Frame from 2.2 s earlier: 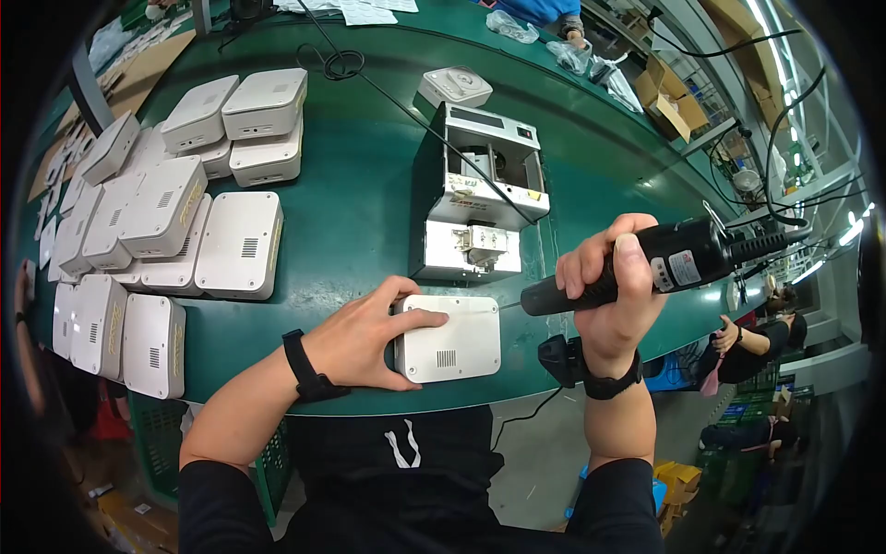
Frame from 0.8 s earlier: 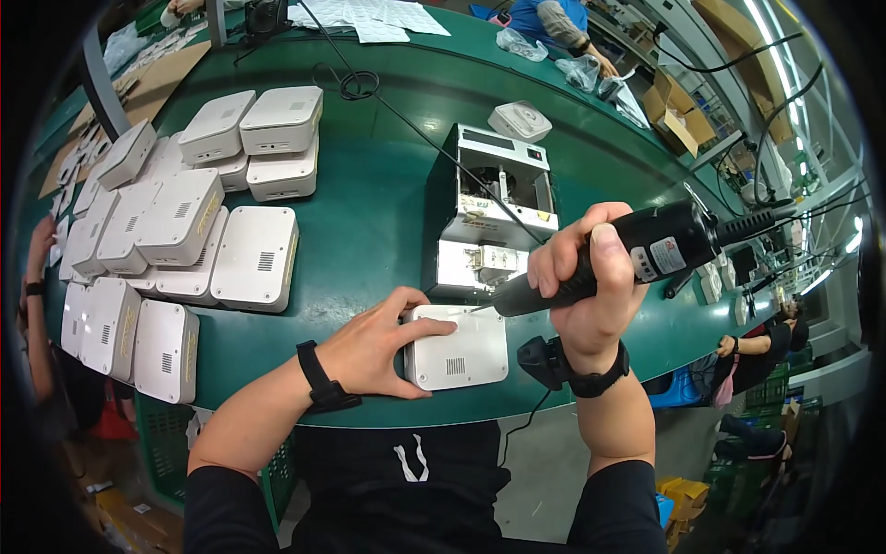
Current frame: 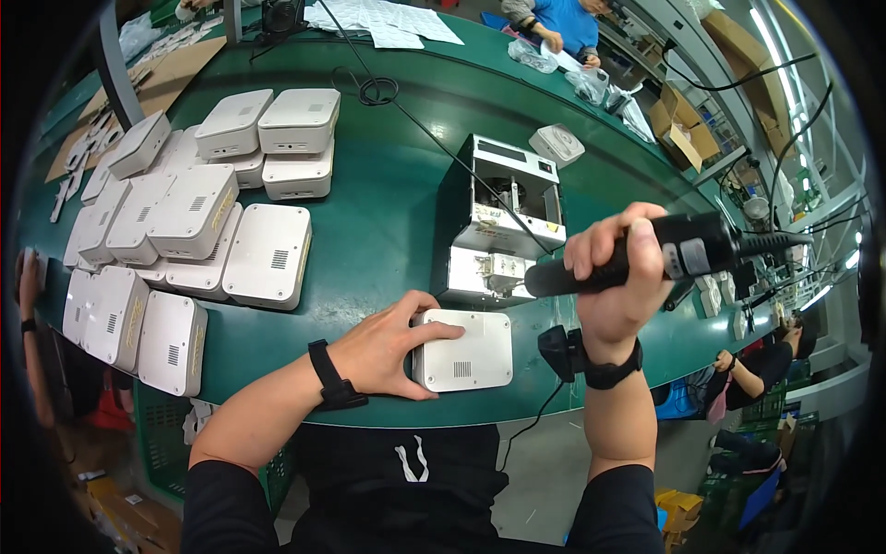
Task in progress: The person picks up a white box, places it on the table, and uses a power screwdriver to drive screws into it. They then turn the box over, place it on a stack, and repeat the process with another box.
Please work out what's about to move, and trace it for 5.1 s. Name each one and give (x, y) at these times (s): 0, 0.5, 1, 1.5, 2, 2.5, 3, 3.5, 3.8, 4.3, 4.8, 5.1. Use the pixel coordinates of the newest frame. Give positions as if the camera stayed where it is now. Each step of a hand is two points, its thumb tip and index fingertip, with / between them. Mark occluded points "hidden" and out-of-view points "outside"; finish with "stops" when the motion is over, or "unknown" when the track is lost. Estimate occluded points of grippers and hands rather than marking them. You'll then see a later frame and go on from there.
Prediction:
black power screwdriver: (640, 255) (601, 280) (562, 276) (627, 262) (641, 307) (641, 339) (630, 346) (642, 294) (627, 253) (609, 370) (595, 370) (639, 270)
right hand: (629, 221)/(616, 216) (587, 258)/(569, 239) (515, 267)/(519, 252) (598, 229)/(590, 221) (646, 277)/(628, 271) (638, 318)/(623, 308) (631, 330)/(617, 322) (656, 263)/(638, 252) (627, 221)/(611, 219) (605, 368)/(598, 338) (591, 369)/(580, 340) (646, 235)/(626, 228)

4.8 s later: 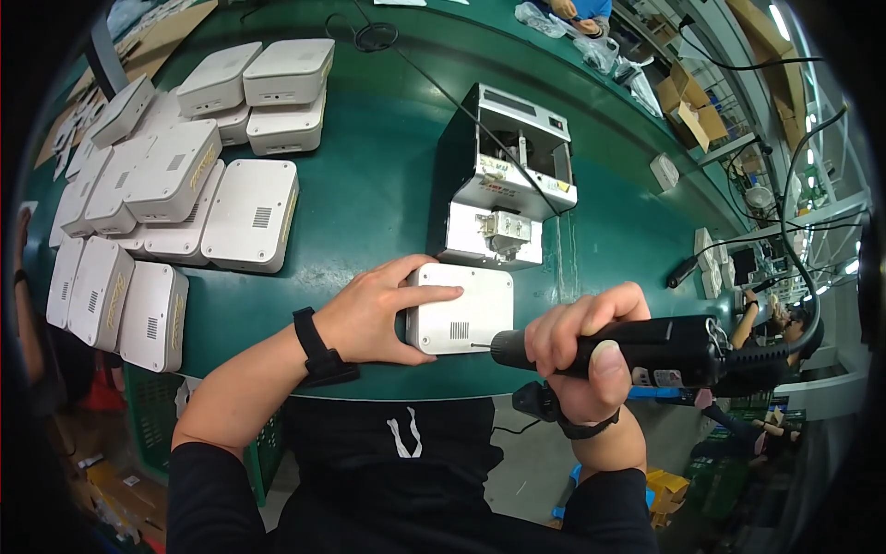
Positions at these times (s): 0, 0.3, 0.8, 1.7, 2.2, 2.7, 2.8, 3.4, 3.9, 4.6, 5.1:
black power screwdriver: (616, 350) (665, 241) (614, 364) (623, 363) (636, 322) (625, 344) (623, 348) (636, 319) (650, 204) (630, 257) (638, 251)
white plastic box: (461, 309) (466, 313) (451, 310) (447, 335) (357, 331) (460, 70) (520, 61) stops
white plastic box: (251, 213) (251, 213) (251, 213) (251, 213) (251, 213) (251, 213) (251, 213) (419, 315) (459, 316) (452, 312) (455, 319)
left hand: (426, 353)/(460, 294) (429, 354)/(465, 297) (429, 353)/(463, 294) (431, 368)/(456, 303) (293, 312)/(329, 316) (388, 153)/(375, 141) (407, 197)/(373, 135) (405, 364)/(448, 329) (418, 367)/(458, 304) (417, 358)/(454, 303) (418, 369)/(458, 309)
right hand: (613, 349)/(597, 314) (676, 202)/(652, 192) (633, 368)/(605, 312) (648, 366)/(605, 309) (672, 317)/(648, 296) (648, 331)/(637, 321) (647, 336)/(636, 325) (647, 300)/(639, 288) (655, 166)/(635, 166) (630, 224)/(616, 219) (650, 218)/(631, 213)

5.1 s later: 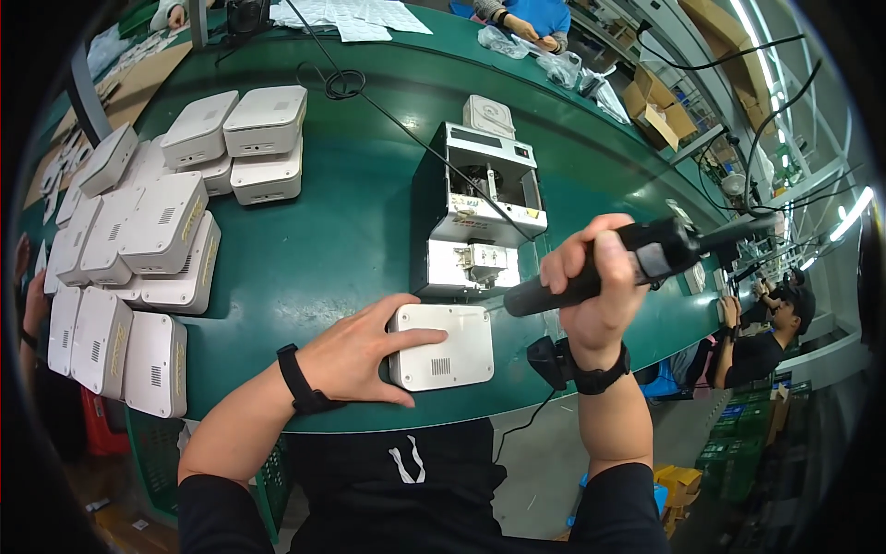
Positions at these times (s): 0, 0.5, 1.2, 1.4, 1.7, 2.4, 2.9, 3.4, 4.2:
black power screwdriver: (606, 266) (611, 248) (577, 265) (604, 261) (608, 229) (526, 267) (568, 256) (616, 250) (615, 328)
left hand: (412, 395)/(444, 336) (411, 391)/(447, 336) (413, 390)/(449, 336) (411, 390)/(447, 336) (412, 390)/(451, 336) (408, 391)/(451, 339) (408, 387)/(449, 335) (406, 380)/(444, 329) (403, 378)/(445, 328)
right hand: (615, 234)/(598, 230) (620, 210)/(594, 203) (572, 237)/(552, 235) (612, 224)/(587, 218) (621, 193)/(596, 187) (492, 257)/(486, 239) (558, 220)/(538, 210) (629, 210)/(600, 208) (622, 310)/(598, 299)

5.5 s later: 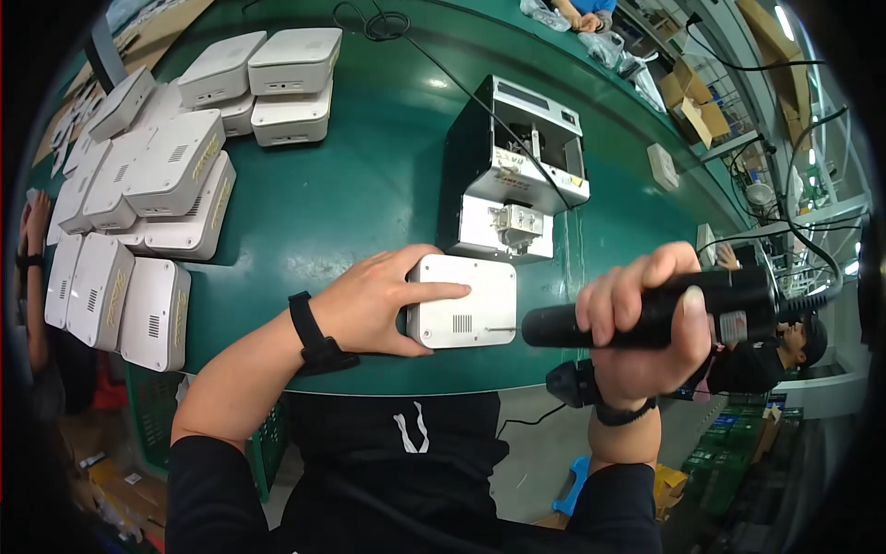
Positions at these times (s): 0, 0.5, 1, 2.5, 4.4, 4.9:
black power screwdriver: (658, 312) (629, 346) (637, 327) (574, 368) (638, 359) (679, 322)
white plastic box: (462, 301) (464, 307) (468, 303) (452, 307) (514, 78) (514, 78)
white plastic box: hidden hidden hidden hidden (415, 305) (474, 314)
left hand: (423, 345)/(470, 290) (423, 346)/(469, 295) (424, 344)/(468, 293) (428, 345)/(468, 291) (389, 352)/(431, 322) (426, 359)/(469, 312)
right hand: (699, 287)/(656, 268) (642, 343)/(611, 310) (671, 322)/(633, 292) (527, 385)/(525, 319) (657, 347)/(648, 334) (699, 300)/(683, 286)

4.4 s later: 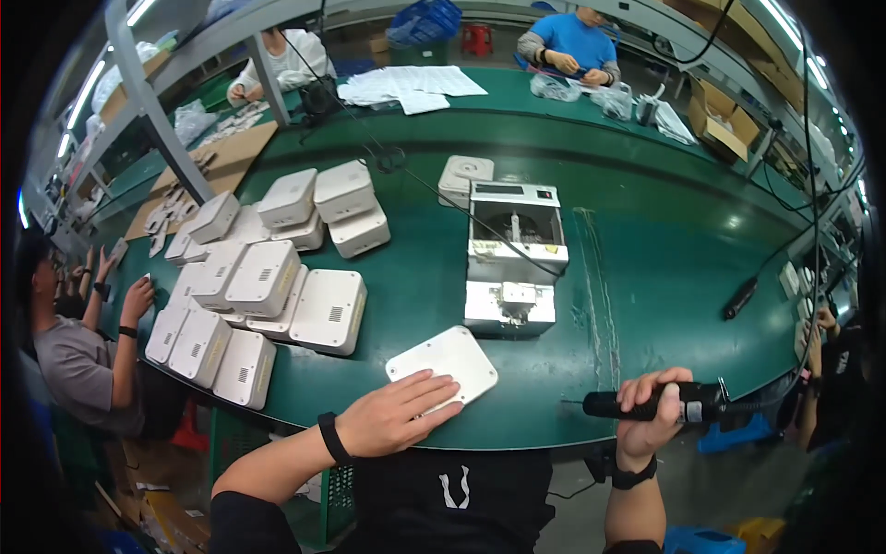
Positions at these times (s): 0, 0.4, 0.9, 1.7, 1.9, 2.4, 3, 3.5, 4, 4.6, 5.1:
black power screwdriver: (655, 403) (660, 352) (589, 253) (603, 297) (596, 289) (576, 264) (558, 283) (589, 242) (534, 292) (552, 286) (601, 291)
white plastic box: (443, 370) (490, 375) (481, 374) (482, 373) (481, 375) (481, 375) (483, 373) (507, 377) (512, 379) (498, 377) (481, 371)
left hand: (425, 408)/(453, 382) (452, 413)/(481, 372) (451, 418)/(469, 360) (451, 417)/(472, 358) (451, 418)/(472, 359) (452, 419)/(472, 360) (453, 418)/(474, 359) (481, 418)/(513, 364) (480, 417)/(517, 364) (469, 416)/(505, 363) (453, 412)/(483, 355)
right hand: (672, 387)/(665, 376) (676, 324)/(660, 314) (583, 211)/(571, 220) (602, 269)/(591, 270) (587, 254)/(578, 257) (576, 226)/(559, 232) (548, 257)/(539, 257) (583, 214)/(574, 216) (525, 270)/(521, 265) (551, 255)/(539, 254) (616, 251)/(591, 258)

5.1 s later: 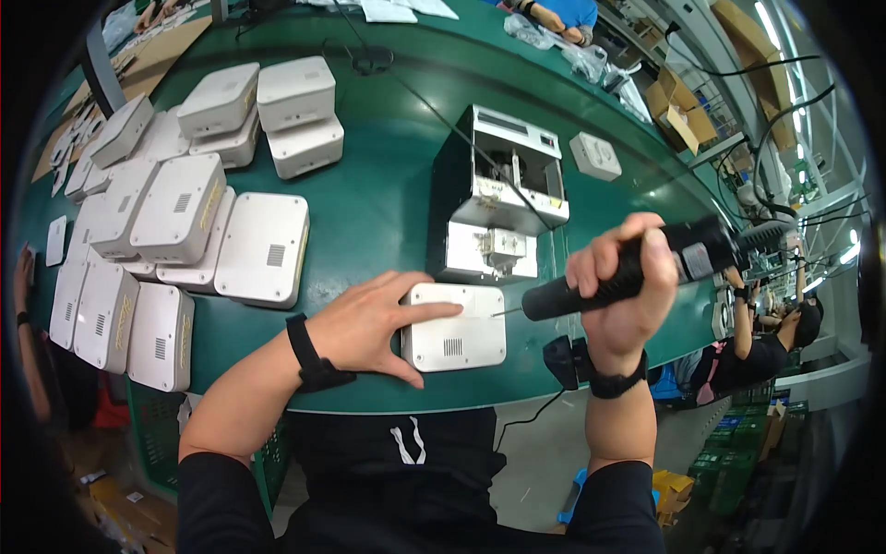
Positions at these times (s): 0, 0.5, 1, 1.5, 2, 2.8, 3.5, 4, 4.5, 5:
black power screwdriver: (634, 269) (636, 340) (641, 319) (627, 271) (599, 365) (631, 230) (535, 390) (568, 377) (630, 342) (626, 348)
white plastic box: (454, 327) (463, 326) (457, 326) (453, 327) (454, 328) (454, 328) (447, 324) (447, 325) (373, 298) (412, 119)
left hand: (419, 373)/(460, 310) (418, 374)/(462, 311) (419, 372)/(460, 308) (421, 374)/(459, 311) (422, 372)/(461, 311) (425, 370)/(461, 309) (427, 367)/(460, 306) (427, 368)/(455, 304) (316, 292)/(367, 303) (424, 217)/(394, 173)
right hand: (661, 236)/(626, 232) (653, 331)/(626, 314) (666, 304)/(634, 289) (655, 232)/(620, 228) (610, 363)/(585, 333) (651, 200)/(619, 194) (540, 417)/(528, 346) (611, 390)/(569, 332) (648, 320)/(636, 315) (636, 330)/(629, 325)

